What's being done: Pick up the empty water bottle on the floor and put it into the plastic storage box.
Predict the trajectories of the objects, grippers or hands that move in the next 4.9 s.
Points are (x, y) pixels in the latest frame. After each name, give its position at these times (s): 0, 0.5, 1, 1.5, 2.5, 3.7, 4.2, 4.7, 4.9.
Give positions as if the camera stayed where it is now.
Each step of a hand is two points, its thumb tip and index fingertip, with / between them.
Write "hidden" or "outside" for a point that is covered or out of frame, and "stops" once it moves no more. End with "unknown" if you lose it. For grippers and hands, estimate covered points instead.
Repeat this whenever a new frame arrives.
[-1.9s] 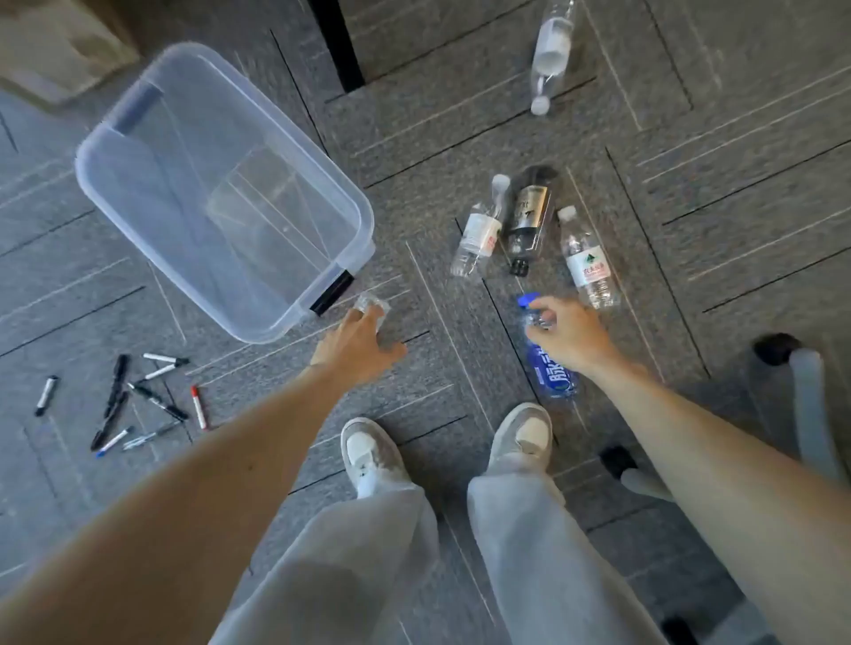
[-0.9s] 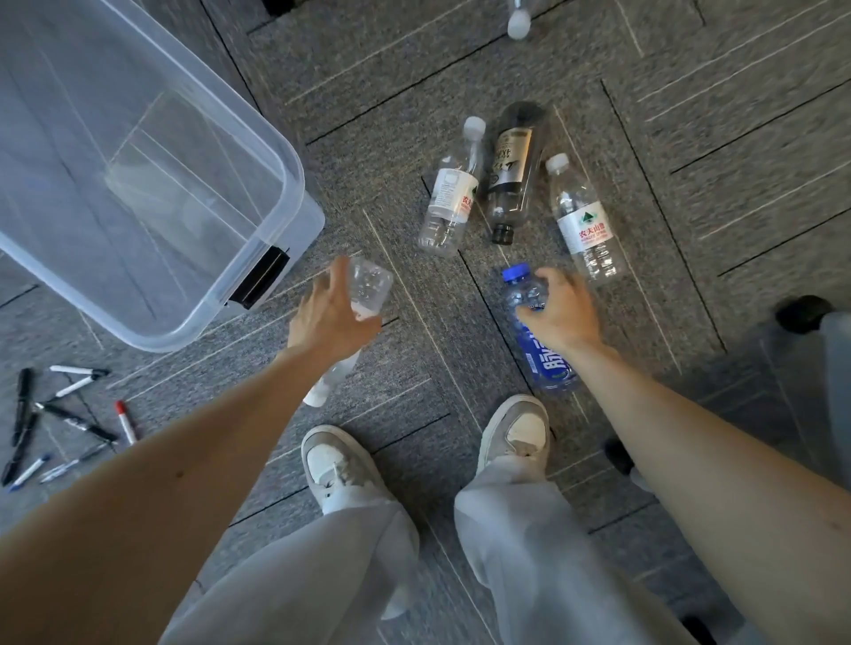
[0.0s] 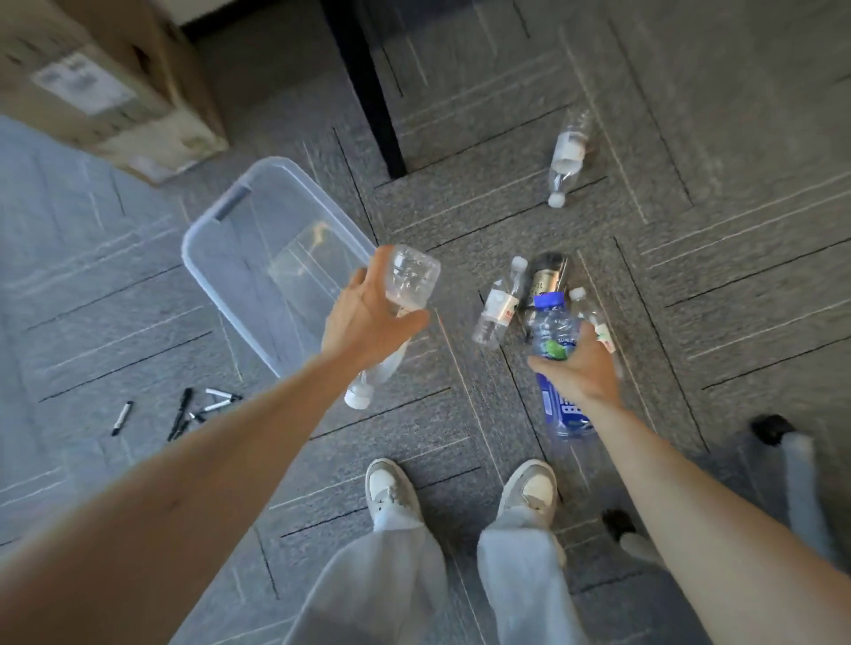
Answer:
clear water bottle with red and white label: (388, 327) (321, 308) (312, 252) stops
blue-label bottle with blue cap: (560, 366) (380, 290) (350, 283) (326, 318) stops
clear water bottle with red and white label: (501, 303) (501, 303) (501, 303) (501, 303) (501, 303) (463, 240) (233, 241) (126, 179) (126, 179)
dark bottle with black cap: (547, 279) (547, 279) (547, 279) (547, 279) (547, 279) (539, 295) (459, 276) (315, 271) (315, 271)
left hand: (424, 313)/(393, 247) (297, 286)/(253, 246) (221, 317)/(213, 295) (313, 286)/(315, 268) (517, 314)/(495, 273) (478, 269)/(450, 226) (315, 292)/(270, 265) (227, 310)/(202, 292) (246, 277)/(229, 260)
right hand: (526, 361)/(559, 331) (316, 291)/(346, 248) (279, 279)/(320, 249) (406, 265)/(426, 255) (564, 307)/(577, 299) (518, 293)/(555, 271) (404, 267)/(451, 214) (268, 270)/(308, 225) (324, 254)/(353, 232)

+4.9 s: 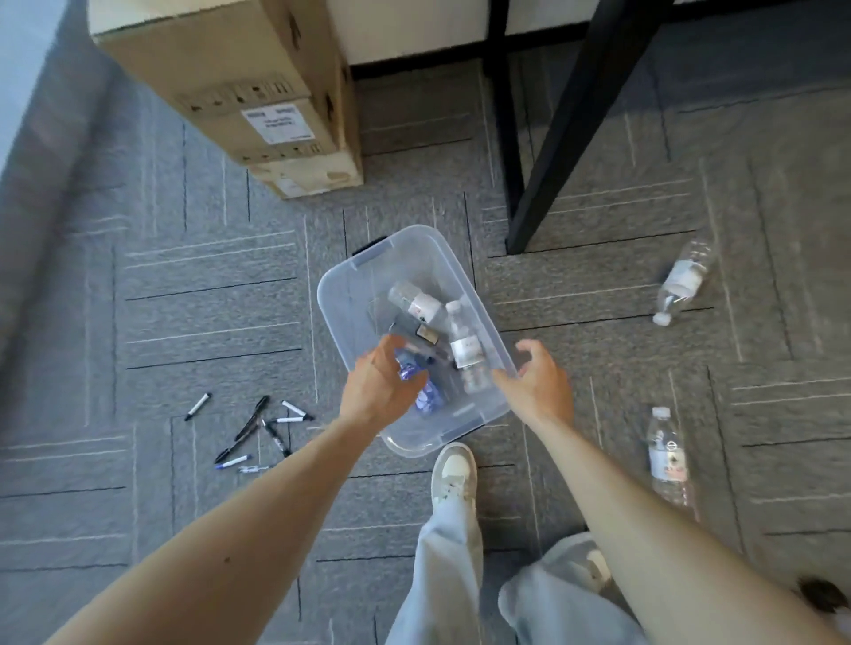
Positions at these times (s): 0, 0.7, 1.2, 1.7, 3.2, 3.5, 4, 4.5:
clear water bottle with red and white label: (668, 459) (668, 459) (668, 459) (668, 459) (757, 440) (755, 413) (562, 412) (412, 375)
clear water bottle with white label: (683, 281) (683, 281) (683, 281) (684, 278) (727, 343) (652, 339) (420, 360) hidden
left hand: (423, 371)/(404, 346) (753, 336)/(723, 295) (723, 305)/(708, 269) (690, 303)/(703, 249) (734, 369)/(742, 280) (665, 379)/(652, 266) (446, 379)/(387, 322) (337, 396)/(315, 359)
right hand: (492, 366)/(516, 347) (781, 430)/(786, 432) (740, 405)/(745, 406) (739, 397)/(749, 398) (741, 423)/(774, 422) (730, 402)/(766, 382) (531, 401)/(567, 365) (394, 365)/(440, 333)

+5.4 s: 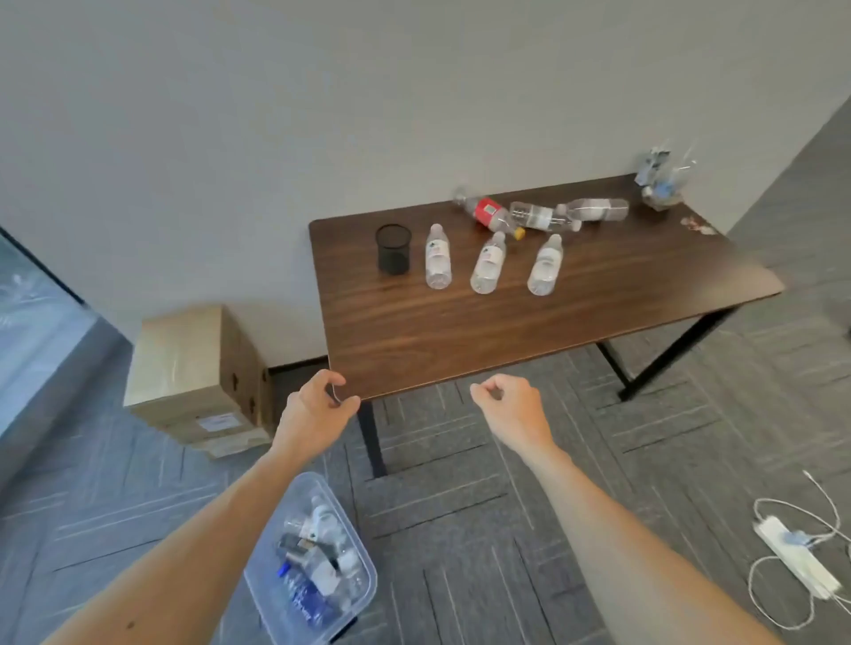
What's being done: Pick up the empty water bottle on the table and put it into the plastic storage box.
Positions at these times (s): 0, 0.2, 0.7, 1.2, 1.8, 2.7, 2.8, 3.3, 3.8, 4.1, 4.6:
clear water bottle with red and white label: (437, 257) (437, 257) (437, 257) (437, 257) (443, 240) (301, 367) (280, 426) hidden hidden hidden hidden
clear water bottle with red and white label: (489, 263) (489, 263) (489, 263) (489, 263) (494, 258) (405, 330) (385, 346) (314, 442) (286, 514) hidden hidden
left hand: (354, 396)/(343, 383) (403, 351)/(389, 341) (453, 236)/(438, 231) (469, 249)/(442, 218) (463, 240)/(444, 207) (342, 363)/(294, 345) (320, 415)/(265, 408) (265, 542)/(240, 552) (231, 555)/(227, 562) (296, 403)/(301, 406) (472, 242)/(475, 244)
right hand: (474, 385)/(476, 404) (519, 349)/(525, 372) (522, 261)/(537, 274) (520, 241)/(527, 252) (489, 239)/(514, 231) (392, 330)/(400, 299) (372, 351)/(376, 312) (301, 456)/(306, 408) (291, 474)/(297, 467) (346, 369)/(350, 379) (516, 234)/(513, 242)

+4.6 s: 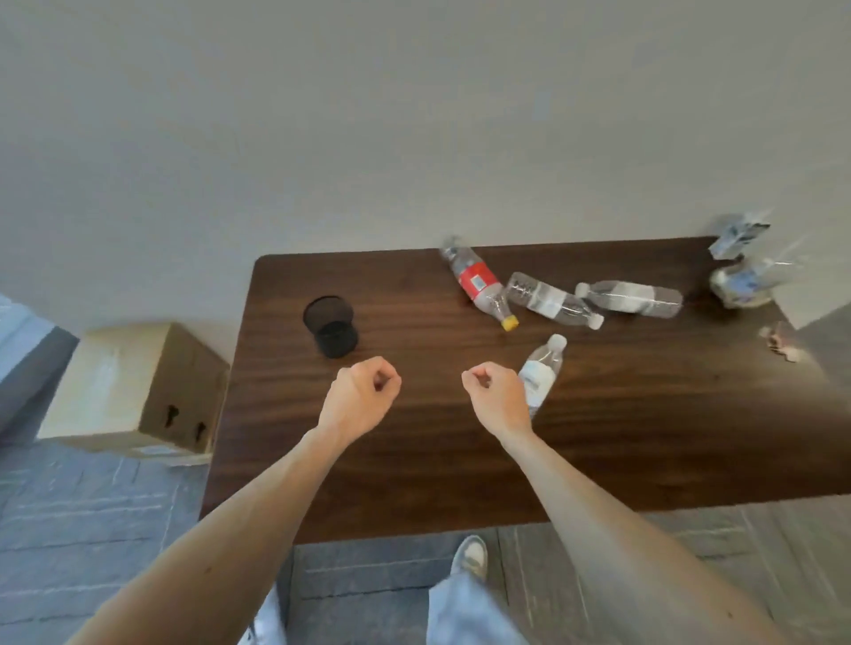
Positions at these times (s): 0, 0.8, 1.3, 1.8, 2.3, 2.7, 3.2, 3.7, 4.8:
red-label bottle with yellow cap: (479, 282) (476, 292) (464, 310) (440, 350) (272, 383) (130, 589) (197, 625) outside outside
clear water bottle with white label: (539, 376) (539, 376) (535, 391) (524, 375) (380, 354) (215, 463) (183, 518) (143, 625) hidden
left hand: (396, 380)/(398, 385) (494, 250)/(451, 248) (488, 274)/(457, 262) (468, 309)/(440, 291) (273, 353)/(219, 344) (54, 603)/outside outside outside (336, 347)/(338, 356)
right hand: (467, 373)/(465, 379) (572, 351)/(572, 362) (529, 347)/(573, 355) (512, 358)/(548, 349) (359, 360)/(382, 324) (159, 506)/(181, 446) (97, 572)/(132, 506) outside/(101, 612) (402, 345)/(400, 349)

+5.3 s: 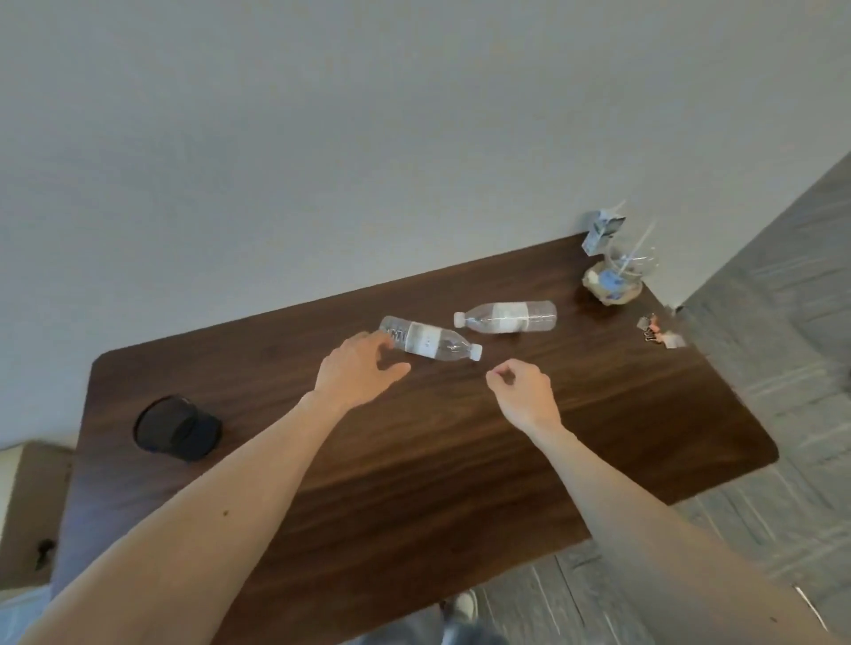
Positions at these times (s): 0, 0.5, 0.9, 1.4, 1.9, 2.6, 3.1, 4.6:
clear water bottle with white label: (428, 340) (437, 344) (429, 337) (399, 337) (318, 399) outside outside hidden
clear water bottle with white label: (508, 317) (508, 317) (508, 317) (510, 319) (412, 357) outside outside outside
left hand: (409, 361)/(393, 346) (432, 361)/(434, 314) (428, 353)/(422, 320) (416, 346)/(387, 324) (345, 406)/(304, 394) outside outside outside
right hand: (489, 372)/(488, 376) (518, 342)/(517, 347) (517, 314)/(518, 315) (502, 336)/(494, 301) (400, 370)/(400, 335) outside outside outside

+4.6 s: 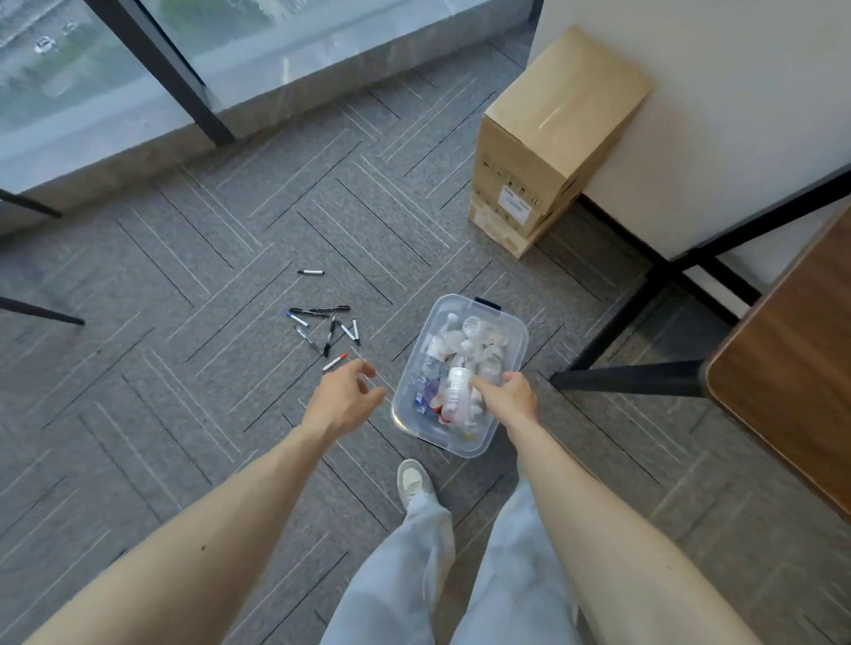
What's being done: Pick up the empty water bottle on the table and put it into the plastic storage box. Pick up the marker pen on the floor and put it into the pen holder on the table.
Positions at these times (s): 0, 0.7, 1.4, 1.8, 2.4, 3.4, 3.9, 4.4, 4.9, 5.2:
white marker with blue cap: (298, 319) (298, 319) (298, 319) (298, 319) (298, 319) (320, 314) (311, 331) (306, 321) (321, 303) (326, 304)
slim black pen: (308, 313) (308, 313) (308, 313) (308, 313) (308, 313) (317, 318) (288, 325) (280, 321) hidden hidden
grey pen: (308, 339) (308, 339) (308, 339) (308, 339) (308, 339) (308, 339) (312, 343) (312, 322) (326, 301) (331, 302)
black gel pen: (328, 336) (328, 336) (328, 336) (328, 336) (328, 336) (328, 336) (327, 339) (344, 332) (334, 353) (339, 355)
left hand: (383, 386)/(374, 376) (308, 356)/(299, 343) (165, 296)/(175, 285) (256, 306)/(259, 299) (301, 317)/(306, 312) (322, 316)/(319, 312) (312, 339)/(310, 332) (308, 321)/(304, 319) (324, 305)/(319, 304) (327, 306)/(322, 306)
right hand: (474, 377)/(495, 382) (446, 350)/(458, 364) (269, 304)/(273, 316) (315, 315)/(317, 321) (349, 323)/(356, 329) (349, 328)/(349, 332) (328, 325)/(337, 330) (341, 322)/(343, 328) (337, 371)/(339, 361) (342, 360)/(347, 360)

